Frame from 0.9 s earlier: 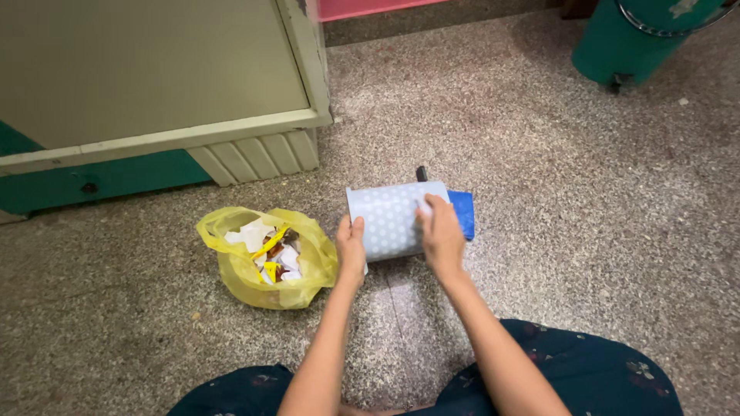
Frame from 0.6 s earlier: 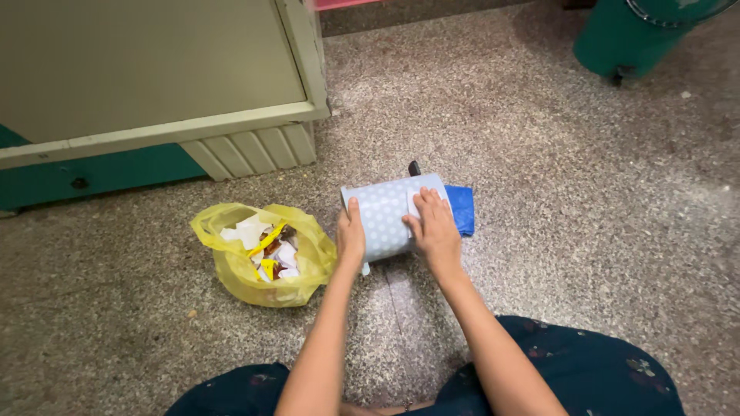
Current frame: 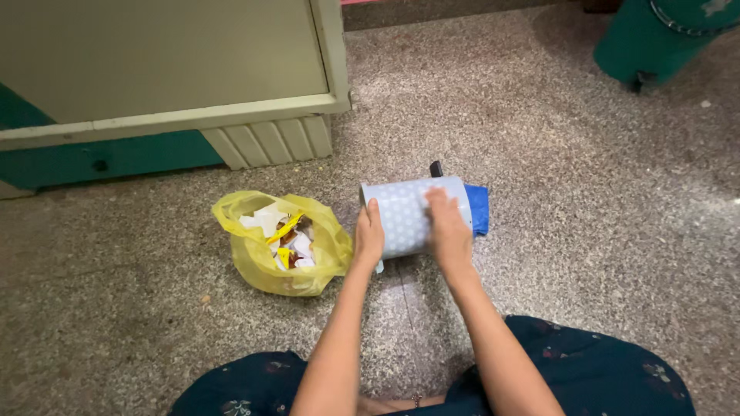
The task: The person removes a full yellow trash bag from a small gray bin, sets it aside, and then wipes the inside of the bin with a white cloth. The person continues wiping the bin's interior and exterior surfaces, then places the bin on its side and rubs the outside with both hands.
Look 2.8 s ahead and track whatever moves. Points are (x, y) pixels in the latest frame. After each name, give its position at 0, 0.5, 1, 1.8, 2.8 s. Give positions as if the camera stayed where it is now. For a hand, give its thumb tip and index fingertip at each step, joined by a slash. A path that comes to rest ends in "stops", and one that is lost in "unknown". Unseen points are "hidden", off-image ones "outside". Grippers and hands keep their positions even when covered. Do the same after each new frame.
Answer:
right hand: (436, 218)/(431, 195) (402, 217)/(394, 197) (381, 218)/(372, 197) (386, 216)/(381, 197) (382, 218)/(374, 202)

